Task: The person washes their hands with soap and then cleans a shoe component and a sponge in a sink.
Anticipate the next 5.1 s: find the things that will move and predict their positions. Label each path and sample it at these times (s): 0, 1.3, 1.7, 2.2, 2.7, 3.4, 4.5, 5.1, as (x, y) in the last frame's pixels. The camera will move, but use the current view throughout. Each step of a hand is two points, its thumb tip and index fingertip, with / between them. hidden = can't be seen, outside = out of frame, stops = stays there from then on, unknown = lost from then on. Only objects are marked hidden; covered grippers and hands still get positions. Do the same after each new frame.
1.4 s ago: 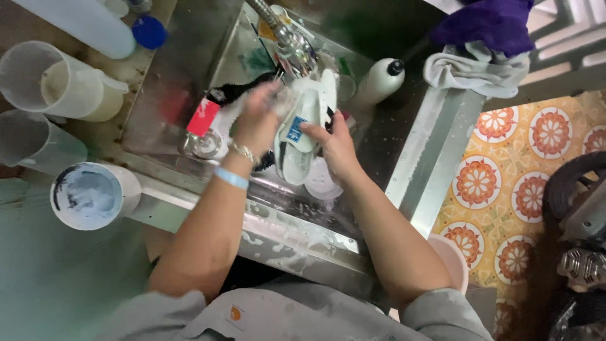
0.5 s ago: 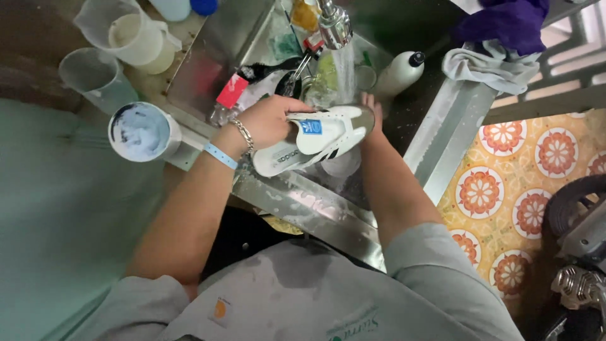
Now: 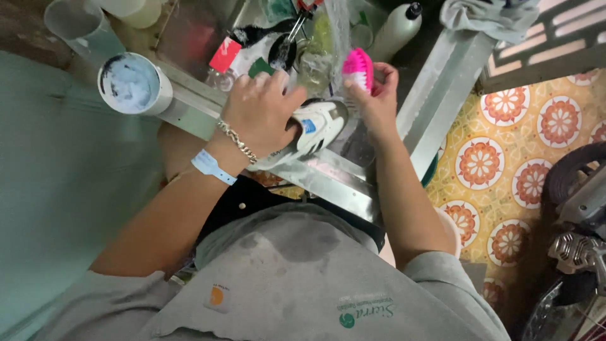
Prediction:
white sneaker with black stripes: (308, 131) (310, 140) (309, 149) (311, 147) (311, 146) (312, 146) (314, 143) (313, 136)
pink scrub brush: (358, 71) (339, 144) (345, 141) (344, 147) (341, 151) (334, 163) (380, 124) (356, 79)
left hand: (289, 124)/(296, 101) (322, 172)/(321, 142) (330, 179)/(328, 148) (333, 177)/(327, 145) (330, 175)/(325, 146) (317, 174)/(319, 141) (327, 173)/(316, 136) (315, 129)/(320, 119)
right hand: (344, 81)/(376, 66) (323, 157)/(335, 124) (323, 151)/(338, 121) (327, 159)/(342, 130) (324, 162)/(340, 135) (321, 176)/(328, 144) (366, 133)/(382, 116) (350, 85)/(364, 64)

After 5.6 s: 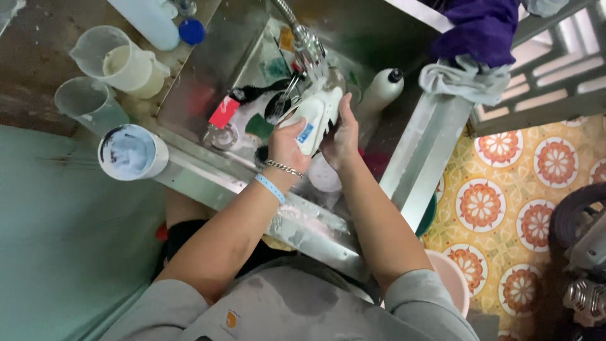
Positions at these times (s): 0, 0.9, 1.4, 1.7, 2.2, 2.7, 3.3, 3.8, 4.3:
white sneaker with black stripes: (314, 116) (315, 97) (312, 97) (318, 96) (312, 93) (328, 81) (328, 78) (351, 75) (323, 98)
left hand: (310, 116)/(307, 110) (306, 103)/(302, 109) (304, 105)/(299, 116) (299, 106)/(273, 101) (312, 87)/(306, 103) (329, 115)/(318, 93) (318, 105)/(316, 101) (330, 91)/(324, 95) (305, 96)/(308, 87)
right hand: (348, 89)/(324, 91) (356, 53)/(346, 73) (352, 47)/(341, 67) (364, 56)/(352, 74) (318, 72)/(329, 68) (321, 89)/(350, 62) (328, 91)/(354, 56) (343, 78)/(393, 59) (312, 96)/(347, 83)

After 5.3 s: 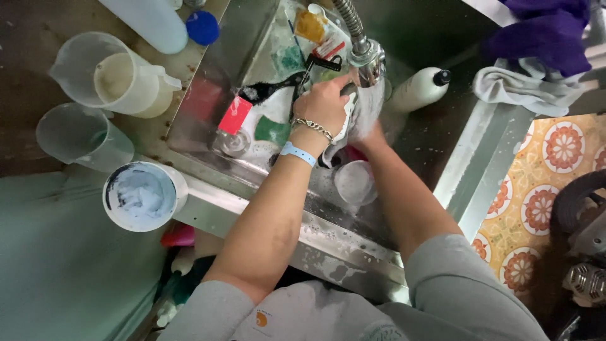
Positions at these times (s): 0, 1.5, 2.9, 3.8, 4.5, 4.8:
white sneaker with black stripes: (339, 118) hidden hidden hidden (342, 117) (367, 114)
white shoelace: hidden (367, 95) (397, 126) (367, 114) (404, 93) (406, 111)
left hand: (344, 96)/(349, 80) (376, 80)/(381, 86) (362, 86)/(393, 79) (355, 107)/(352, 99) (338, 122)/(333, 92) (345, 145)/(349, 103)
right hand: (350, 113)/(353, 112) (395, 95)/(381, 87) (427, 82)/(421, 58) (401, 74)/(394, 102) (395, 86)/(397, 90) (423, 70)/(387, 86)

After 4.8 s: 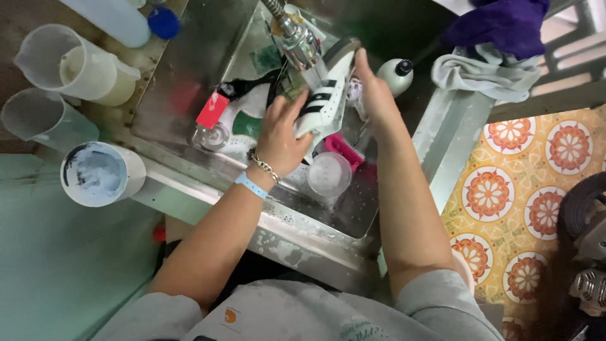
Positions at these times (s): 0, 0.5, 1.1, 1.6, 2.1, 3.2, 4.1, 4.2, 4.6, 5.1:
white sneaker with black stripes: (322, 99) (325, 99) (326, 99) (324, 96) (316, 98) (318, 80) (358, 43) (361, 42) (312, 106) (316, 109)
white shoelace: (356, 95) (357, 94) (353, 91) (352, 90) (351, 91) (343, 79) (383, 62) (382, 62) (339, 79) (339, 86)
left hand: (307, 132)/(306, 89) (315, 129)/(326, 99) (316, 139)/(326, 103) (314, 135)/(322, 102) (307, 138)/(301, 75) (309, 79)/(316, 75) (287, 70)/(285, 31) (280, 61)/(285, 30) (299, 102)/(317, 71) (298, 66)/(304, 58)
right hand: (358, 49)/(342, 72) (365, 46)/(338, 72) (358, 43)/(329, 57) (357, 42)/(328, 55) (354, 46)/(351, 47) (314, 108)/(334, 40) (365, 69)/(398, 26) (363, 71)/(399, 30) (326, 92)/(323, 88) (329, 105)/(327, 88)

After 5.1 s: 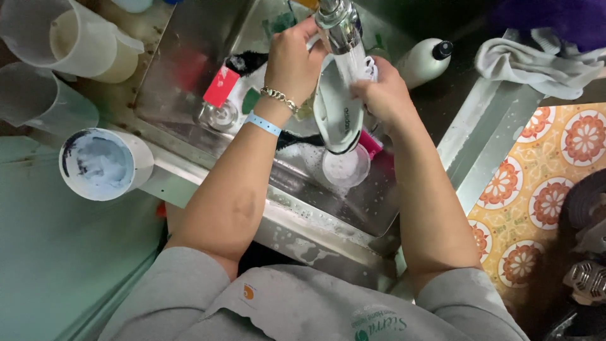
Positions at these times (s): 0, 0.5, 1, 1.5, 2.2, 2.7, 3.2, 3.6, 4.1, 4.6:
white sneaker with black stripes: (341, 95) (347, 83) (357, 69) (333, 74) (334, 61) (358, 66) (338, 85) (335, 101) (331, 93) (340, 92)
white shoelace: (370, 69) (379, 54) (391, 48) hidden hidden hidden hidden hidden hidden hidden
left hand: (325, 42)/(333, 34) (281, 9)/(295, 22) (365, 113)/(343, 74) (323, 99)/(326, 96) (319, 87)/(323, 72) (333, 113)/(342, 105) (332, 111)/(333, 101) (341, 129)/(335, 117) (323, 102)/(316, 101) (323, 93)/(331, 93)
right hand: (357, 92)/(355, 70) (368, 77)/(368, 70) (375, 66)/(375, 61) (350, 85)/(345, 46) (331, 87)/(327, 81) (342, 103)/(341, 96) (366, 70)/(394, 48) (343, 88)/(342, 63) (371, 68)/(350, 46) (352, 77)/(371, 52)

